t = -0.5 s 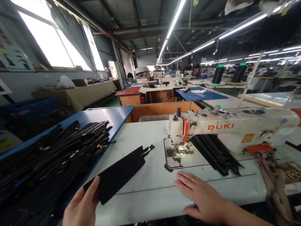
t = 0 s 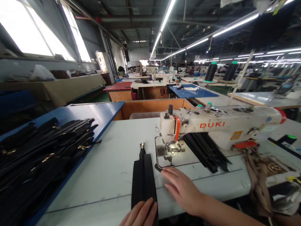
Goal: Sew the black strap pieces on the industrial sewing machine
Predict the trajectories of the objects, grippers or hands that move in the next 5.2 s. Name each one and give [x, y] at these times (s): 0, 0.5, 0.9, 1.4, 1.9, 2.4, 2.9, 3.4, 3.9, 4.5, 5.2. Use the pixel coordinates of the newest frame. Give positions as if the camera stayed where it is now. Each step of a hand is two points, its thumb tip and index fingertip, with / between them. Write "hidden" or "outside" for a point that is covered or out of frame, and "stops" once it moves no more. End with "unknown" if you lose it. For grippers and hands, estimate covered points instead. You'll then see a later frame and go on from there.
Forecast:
black zipper panel with gold pull: [126, 178] [149, 178] [157, 173] [163, 167] [164, 168] [165, 168] [165, 168] [166, 168] [164, 155] [160, 143] [153, 152]
right hand: [167, 186]/[160, 174] [158, 184]/[154, 174] [163, 174]/[161, 168] [169, 163]/[167, 157] [170, 162]/[167, 157] [179, 183]/[173, 182] [185, 202]/[177, 199] [185, 201]/[178, 200] [178, 179]/[176, 181] [172, 156]/[172, 156] [172, 160]/[172, 167]

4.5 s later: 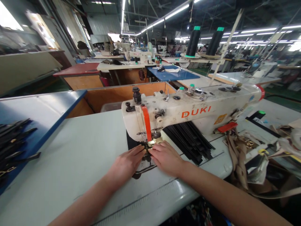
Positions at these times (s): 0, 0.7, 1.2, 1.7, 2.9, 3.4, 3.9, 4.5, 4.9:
black zipper panel with gold pull: [135, 142] [123, 159] [111, 202] hidden [104, 175] [104, 175] [105, 185] [105, 186] [110, 198]
black strap strip: hidden hidden hidden hidden [204, 132] [203, 150] [121, 213] [121, 216] outside
left hand: [142, 157]/[147, 152] [129, 192]/[136, 179] outside unknown
right hand: [151, 157]/[151, 156] [150, 164]/[151, 171] [137, 215]/outside [157, 177]/[150, 174] [214, 136]/[211, 138] [225, 185]/[218, 182] outside outside [149, 177]/[139, 170]

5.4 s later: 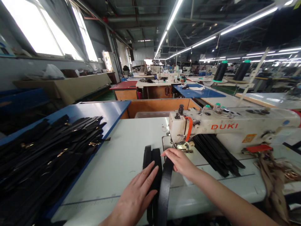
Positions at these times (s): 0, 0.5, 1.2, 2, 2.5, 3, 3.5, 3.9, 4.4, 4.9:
black zipper panel with gold pull: [151, 178] [149, 170] [146, 190] [158, 190] [168, 192] [169, 188] [169, 185] [169, 183] stops
black strap strip: [165, 191] [156, 196] [154, 192] [162, 190] [174, 193] [176, 190] [175, 187] [175, 185] stops
left hand: [154, 188]/[158, 169] [152, 182]/[164, 170] [148, 171]/[156, 162] [159, 175]/[167, 160] [166, 176]/[175, 164] [168, 175]/[176, 162] [167, 172]/[175, 159] stops
right hand: [163, 149]/[161, 157] [169, 152]/[163, 154] [157, 211]/[157, 187] [166, 181]/[165, 174] [176, 190]/[173, 180] [177, 189]/[172, 180] [177, 183]/[174, 179] stops

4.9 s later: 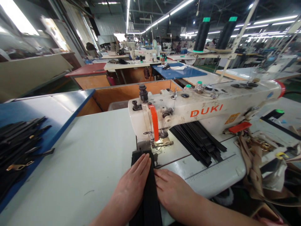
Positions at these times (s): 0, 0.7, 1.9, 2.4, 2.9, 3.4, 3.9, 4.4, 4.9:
black zipper panel with gold pull: [142, 195] [142, 196] [141, 195] [142, 200] [141, 204] [147, 188] [148, 182] [149, 184] [147, 177]
black strap strip: [151, 193] [151, 195] [150, 194] [152, 199] [153, 201] [158, 187] [157, 182] [157, 180] [156, 176]
left hand: [139, 178]/[151, 162] [139, 179]/[153, 161] [138, 178]/[152, 160] [138, 177]/[151, 161] [141, 173]/[152, 160] [148, 163]/[155, 152] [147, 161]/[155, 150] [150, 175]/[156, 162] outside/[166, 213]
right hand: [151, 195]/[148, 187] [151, 194]/[146, 186] [152, 193]/[150, 188] [154, 181]/[154, 177] [152, 174]/[152, 174] [156, 163]/[156, 165] [156, 160]/[156, 162] [161, 165]/[155, 161] [174, 204]/[166, 201]

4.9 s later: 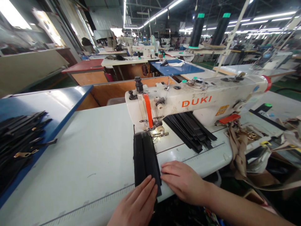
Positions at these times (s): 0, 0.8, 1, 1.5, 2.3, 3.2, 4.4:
black zipper panel with gold pull: [142, 162] [144, 160] [143, 160] [143, 160] [144, 161] [143, 162] [144, 176]
black strap strip: [151, 161] [152, 160] [152, 160] [152, 160] [152, 160] [151, 160] [152, 168]
left hand: [148, 204]/[159, 191] [150, 203]/[160, 193] [152, 204]/[161, 192] [152, 204]/[161, 192] [153, 202]/[161, 192] [153, 202]/[161, 191] [151, 151]/[150, 141]
right hand: [166, 182]/[160, 181] [169, 187]/[161, 184] [169, 187]/[161, 184] [169, 187]/[161, 184] [169, 187]/[161, 184] [169, 191]/[159, 188] [165, 194]/[158, 188]

